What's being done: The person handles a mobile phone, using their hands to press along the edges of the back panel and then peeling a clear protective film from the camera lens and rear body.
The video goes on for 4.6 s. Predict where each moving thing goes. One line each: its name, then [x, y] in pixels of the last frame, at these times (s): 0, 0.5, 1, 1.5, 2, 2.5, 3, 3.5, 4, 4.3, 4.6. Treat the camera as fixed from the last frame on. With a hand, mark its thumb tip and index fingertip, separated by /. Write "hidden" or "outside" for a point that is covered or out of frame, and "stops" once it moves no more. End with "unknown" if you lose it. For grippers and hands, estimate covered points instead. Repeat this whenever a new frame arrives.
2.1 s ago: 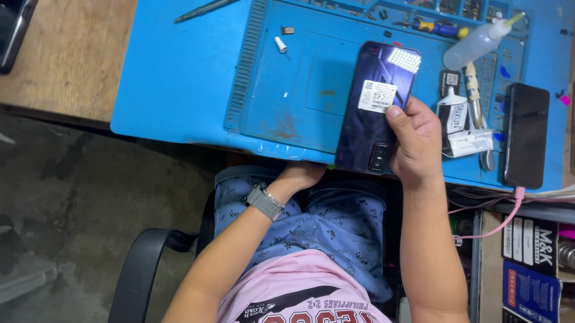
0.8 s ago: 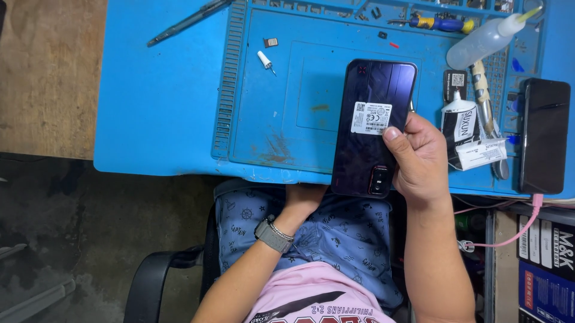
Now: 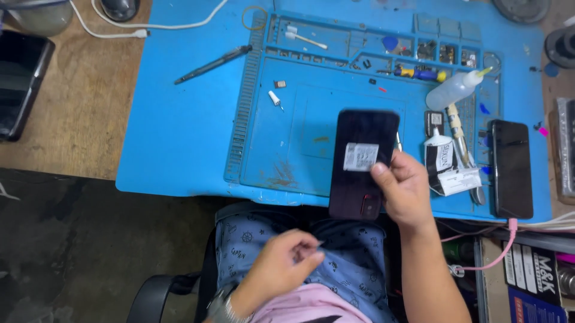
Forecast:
dark purple smartphone with white label: [363, 165] [281, 279] [286, 314] [279, 309] [275, 307] [277, 306] [277, 308] [275, 280] [288, 283] stops
small piece of clear tape: [319, 244] [278, 211] [302, 246] [299, 270] [296, 274] [300, 273] [297, 275] [260, 251] hidden hidden hidden
left hand: [318, 250]/[315, 239] [282, 256]/[282, 211] [298, 292]/[303, 250] [291, 272]/[294, 258] [286, 273]/[290, 258] [289, 274]/[292, 257] [288, 274]/[291, 263] [254, 256]/[259, 245] [250, 271]/[267, 259] [258, 269]/[265, 265] [260, 272]/[264, 267]
right hand: [373, 167]/[364, 158] [292, 283]/[294, 277] [305, 251]/[305, 250] [306, 274]/[305, 277] [303, 278]/[303, 280] [304, 278]/[304, 282] [303, 282]/[304, 286] [296, 293]/[299, 290] [311, 293]/[316, 289] [316, 292]/[315, 282] [314, 291]/[316, 282]

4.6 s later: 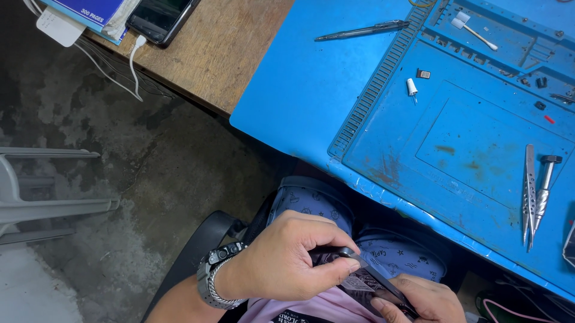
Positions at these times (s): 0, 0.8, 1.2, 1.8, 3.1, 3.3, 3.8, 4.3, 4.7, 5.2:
dark purple smartphone with white label: [364, 284] [376, 276] [374, 270] [372, 261] hidden hidden hidden [359, 292] [387, 292] [387, 292]
left hand: [355, 261]/[360, 257] [367, 255]/[362, 249] [366, 248]/[358, 248] [360, 232]/[364, 196] unknown
right hand: [373, 299]/[375, 291] [376, 288]/[371, 276] [375, 275]/[375, 265] [371, 279]/[369, 270] unknown

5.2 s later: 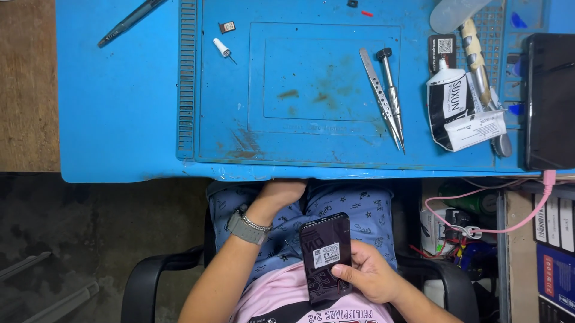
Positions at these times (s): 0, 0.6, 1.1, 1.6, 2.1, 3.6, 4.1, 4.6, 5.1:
dark purple smartphone with white label: [326, 258] [329, 257] [329, 252] [334, 245] [315, 262] [240, 202] [237, 200] stops
left hand: [316, 188]/[314, 182] [286, 186]/[280, 189] [306, 182]/[292, 193] [309, 192]/[288, 213] [282, 252]/[297, 204] [257, 243]/[247, 204] [253, 239]/[246, 211] [235, 221]/[244, 207] [233, 220]/[244, 202]
right hand: [334, 268]/[324, 255] [335, 265]/[323, 252] [336, 261]/[326, 249] [341, 255]/[332, 242] [339, 272]/[325, 227] [295, 245]/[293, 250] [292, 243]/[291, 249] [288, 245]/[288, 254] [290, 242]/[288, 247]

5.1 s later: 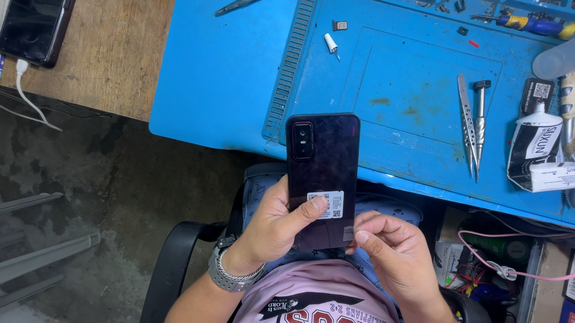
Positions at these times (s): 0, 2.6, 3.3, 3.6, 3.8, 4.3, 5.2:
dark purple smartphone with white label: [322, 180] [284, 157] [303, 186] [285, 171] [274, 176] [257, 192] [239, 237]
small piece of clear tape: [349, 233] hidden hidden hidden [325, 222] hidden hidden
left hand: [321, 200]/[326, 186] [293, 160]/[297, 146] [314, 197]/[313, 175] [296, 179]/[300, 162] [280, 187]/[290, 153] [305, 220]/[313, 198] [288, 277]/[271, 251]
right hand: [359, 234]/[354, 238] [330, 207]/[350, 157] [311, 262]/[277, 195] [349, 213]/[306, 209] [440, 153]/[444, 124] [343, 211]/[345, 201] [338, 240]/[331, 246]

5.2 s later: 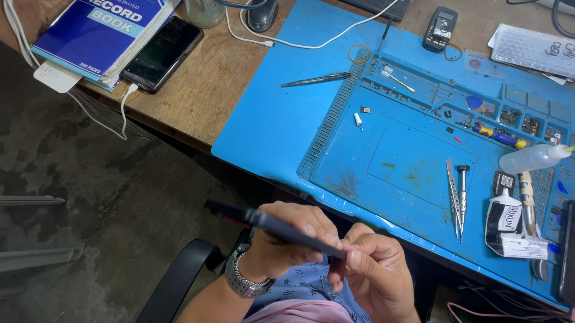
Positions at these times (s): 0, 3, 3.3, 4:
dark purple smartphone with white label: [280, 231] hidden [378, 309] outside
left hand: [320, 257]/[313, 233] [321, 185]/[323, 183] [342, 211]/[344, 202] [357, 214]/[361, 217]

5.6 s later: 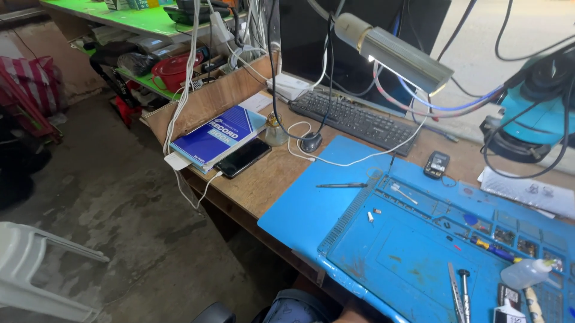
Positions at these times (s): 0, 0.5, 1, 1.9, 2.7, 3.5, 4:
dark purple smartphone with white label: hidden hidden outside [353, 322] [354, 294] stops
small piece of clear tape: hidden hidden hidden [380, 287] outside outside outside

